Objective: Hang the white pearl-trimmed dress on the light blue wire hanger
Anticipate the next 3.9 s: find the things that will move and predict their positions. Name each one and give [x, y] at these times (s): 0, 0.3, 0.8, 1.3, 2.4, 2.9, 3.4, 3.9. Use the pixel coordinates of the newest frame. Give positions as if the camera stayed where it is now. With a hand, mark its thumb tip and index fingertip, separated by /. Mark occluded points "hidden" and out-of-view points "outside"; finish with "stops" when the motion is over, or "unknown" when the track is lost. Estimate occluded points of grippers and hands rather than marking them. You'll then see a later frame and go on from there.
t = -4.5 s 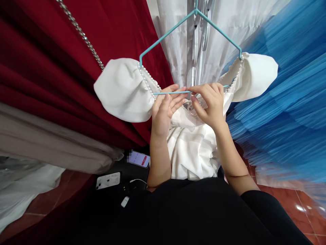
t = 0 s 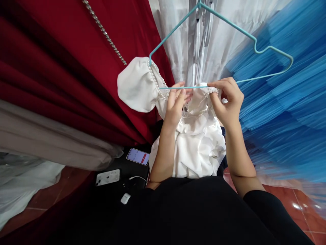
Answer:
white pearl-trimmed dress: [195, 135] [198, 135] [197, 128] [196, 128] [194, 130] [190, 129] [190, 127] [188, 130]
light blue wire hanger: [204, 54] [199, 54] [193, 56] [191, 55] [191, 52] [196, 54] [201, 54] [194, 54]
left hand: [182, 86]/[186, 87] [167, 82]/[173, 94] [161, 77]/[164, 93] [159, 76]/[164, 93] [162, 79]/[167, 91] [152, 89]/[151, 86] [130, 72]/[134, 58] [154, 92]/[155, 90]
right hand: [213, 91]/[206, 86] [215, 97]/[212, 85] [275, 69]/[293, 73] [262, 47]/[268, 39] [187, 97]/[183, 86] [194, 94]/[185, 88] [195, 94]/[189, 86] [195, 95]/[185, 87]

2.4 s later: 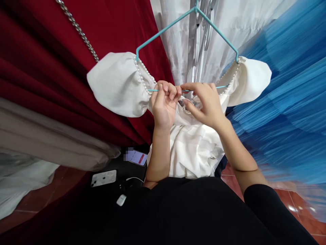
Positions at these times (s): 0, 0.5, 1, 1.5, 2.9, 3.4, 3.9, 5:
light blue wire hanger: [192, 56] [196, 57] [201, 57] [194, 57] [188, 56] [198, 56] [203, 56] [203, 56]
left hand: [163, 80]/[168, 92] [153, 90]/[153, 87] [131, 72]/[136, 59] [154, 93]/[155, 91] [168, 88]/[169, 86] [173, 89]/[173, 86] [143, 97]/[144, 90] [179, 89]/[185, 95]
right hand: [187, 98]/[183, 88] [193, 95]/[185, 90] [195, 96]/[189, 88] [194, 96]/[185, 88] [240, 90]/[237, 88] [208, 94]/[201, 91] [210, 89]/[208, 87] [210, 89]/[208, 88]

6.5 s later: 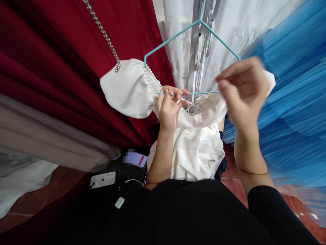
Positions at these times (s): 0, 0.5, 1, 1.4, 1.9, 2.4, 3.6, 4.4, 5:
light blue wire hanger: [196, 63] [198, 64] [202, 63] [202, 62] [200, 62] [193, 62] [190, 61] [206, 63] [207, 61]
left hand: [169, 85]/[172, 95] [173, 94]/[180, 100] [165, 86]/[152, 69] [123, 74]/[130, 66] [162, 99]/[162, 99] [178, 97]/[172, 98] [171, 93]/[160, 96] [157, 95]/[151, 95] [142, 72]/[137, 66]
right hand: [219, 82]/[220, 78] [197, 100]/[190, 94] [198, 101]/[191, 95] [197, 103]/[191, 92] [195, 102]/[188, 91] [196, 102]/[189, 93] [242, 102]/[236, 101] [212, 94]/[207, 92] [210, 93]/[204, 92]

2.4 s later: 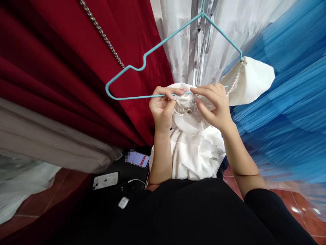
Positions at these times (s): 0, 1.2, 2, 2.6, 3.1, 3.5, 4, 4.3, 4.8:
light blue wire hanger: [194, 60] [190, 58] [206, 60] [207, 59] [209, 58] [206, 60] [195, 60] stops
left hand: [179, 96]/[173, 98] [171, 92]/[161, 96] [157, 94]/[151, 95] [141, 71]/[136, 66] [185, 93]/[190, 102] [174, 86]/[183, 94] [162, 79]/[167, 92] [162, 80]/[166, 94] [164, 79]/[170, 94]
right hand: [197, 100]/[189, 92] [243, 100]/[237, 98] [213, 92]/[207, 90] [211, 91]/[205, 90] [213, 91]/[206, 91] [227, 93]/[222, 83] [289, 67]/[303, 48] [265, 44]/[269, 31] [200, 89]/[198, 84]

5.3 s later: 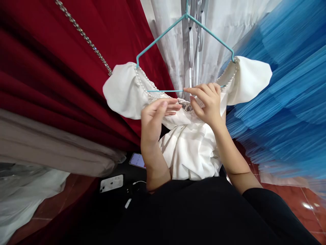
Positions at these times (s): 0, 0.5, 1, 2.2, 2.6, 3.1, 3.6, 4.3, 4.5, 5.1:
white pearl-trimmed dress: [188, 129] [189, 129] [188, 132] [194, 132] [194, 131] [193, 135] [187, 136] [190, 136] [191, 134] [195, 135]
light blue wire hanger: [186, 59] [189, 57] [186, 58] [176, 58] [175, 57] [187, 57] [195, 57] [196, 56] [195, 56] [191, 56]
left hand: [167, 96]/[176, 100] [133, 78]/[138, 62] [145, 95]/[147, 94] [157, 91]/[160, 90] [155, 90]/[157, 89] [163, 91]/[163, 91] [135, 106]/[133, 100] [148, 60]/[138, 52] [151, 76]/[162, 83] [161, 88]/[167, 96]
right hand: [192, 95]/[184, 90] [196, 95]/[187, 90] [194, 97]/[185, 91] [234, 64]/[232, 59] [248, 77]/[243, 78] [208, 94]/[200, 87] [216, 87]/[212, 84] [215, 90]/[209, 88] [213, 90]/[208, 88] [231, 100]/[230, 99]

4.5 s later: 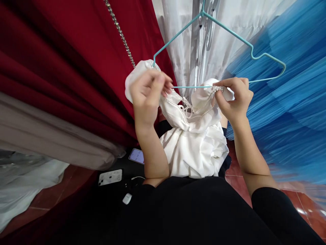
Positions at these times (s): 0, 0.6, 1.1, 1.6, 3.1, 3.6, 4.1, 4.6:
white pearl-trimmed dress: [194, 133] [198, 134] [196, 128] [196, 129] [193, 127] [192, 128] [194, 131] [199, 131]
light blue wire hanger: [204, 56] [201, 55] [195, 56] [194, 57] [201, 57] [198, 56] [192, 56] [188, 54]
left hand: [160, 73]/[170, 81] [168, 85]/[173, 93] [165, 84]/[168, 93] [166, 84]/[169, 93] [115, 77]/[115, 72] [138, 100]/[137, 96] [168, 93]/[164, 89] [174, 89]/[170, 87]
right hand: [219, 91]/[214, 88] [235, 102]/[235, 101] [274, 61]/[287, 51] [264, 46]/[270, 37] [207, 93]/[196, 88] [202, 94]/[193, 87] [199, 95]/[189, 88] [224, 72]/[226, 58]

